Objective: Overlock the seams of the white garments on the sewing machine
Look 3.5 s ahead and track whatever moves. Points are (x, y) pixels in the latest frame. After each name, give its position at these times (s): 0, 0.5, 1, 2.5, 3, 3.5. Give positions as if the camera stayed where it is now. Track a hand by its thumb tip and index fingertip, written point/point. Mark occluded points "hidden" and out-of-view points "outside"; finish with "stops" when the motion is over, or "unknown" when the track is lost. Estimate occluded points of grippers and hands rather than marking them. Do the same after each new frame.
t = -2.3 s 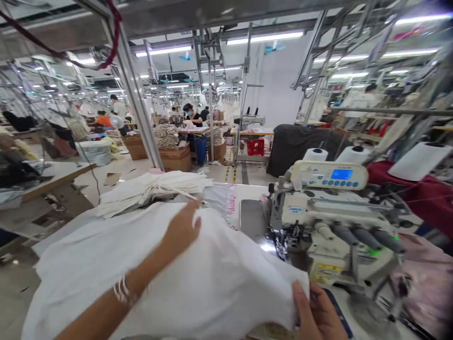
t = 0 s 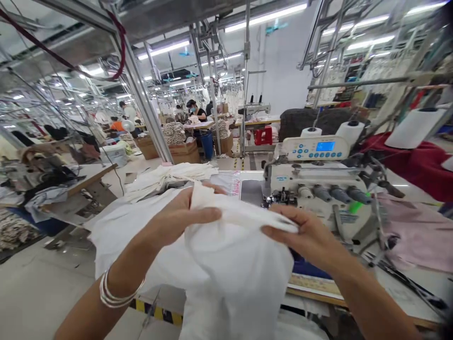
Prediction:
white fabric piece: (237, 264) (213, 245) (201, 238) (161, 241) (174, 229) (174, 229)
white fabric piece: hidden hidden hidden (275, 330) (275, 330) outside
right hand: (258, 229)/(261, 230) (259, 284)/(257, 283) (257, 317)/(249, 306) (176, 261)/(174, 266) (325, 324)/(328, 338) (326, 322)/(324, 330)

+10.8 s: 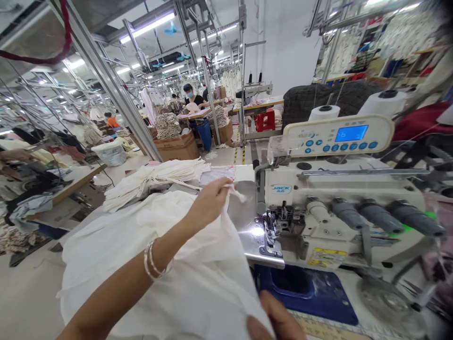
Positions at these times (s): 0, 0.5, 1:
large white garment panel: (166, 279) (159, 256) (151, 251)
left hand: (226, 187)/(236, 189) (251, 218)/(251, 202) (245, 198)/(245, 186)

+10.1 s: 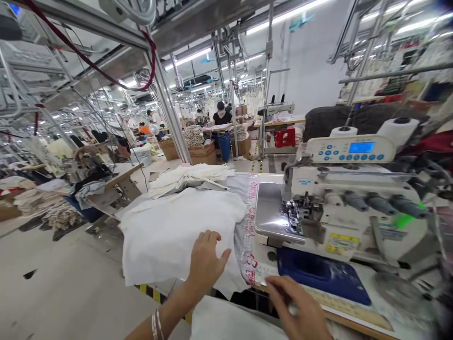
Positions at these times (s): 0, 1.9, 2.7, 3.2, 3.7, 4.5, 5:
large white garment panel: (177, 231) (211, 248) (150, 221) stops
white fabric piece: (230, 323) (230, 323) (230, 323) outside outside (179, 247) (198, 243)
left hand: (221, 245)/(221, 241) (173, 174)/(176, 171) (262, 325)/(270, 329) (263, 333)/(269, 319) (339, 304)/(331, 302) (224, 186)/(210, 185) (244, 277)/(249, 280)

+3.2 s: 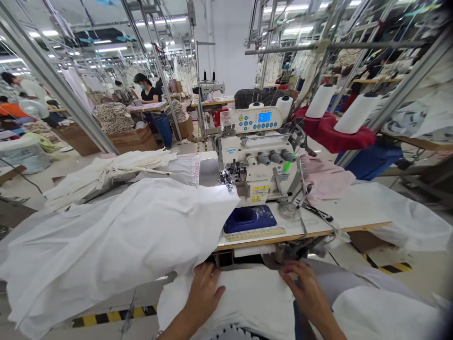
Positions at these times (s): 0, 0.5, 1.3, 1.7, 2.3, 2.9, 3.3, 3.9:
white fabric piece: (244, 297) (226, 304) (78, 271) (113, 252) stops
white fabric piece: hidden hidden outside outside (294, 326) (231, 308) (154, 255) (164, 212)
left hand: (221, 286)/(223, 273) (253, 239)/(250, 241) (150, 173)/(132, 175) (192, 255)/(197, 255) (305, 314)/(287, 263) (223, 205)/(216, 205) (187, 208)/(179, 215) (154, 166)/(150, 154)
right hand: (283, 271)/(283, 274) (249, 274)/(238, 240) (159, 255)/(163, 262) (279, 288)/(274, 279) (303, 271)/(297, 269) (243, 286)/(232, 274) (186, 237)/(187, 210) (217, 226)/(221, 237)

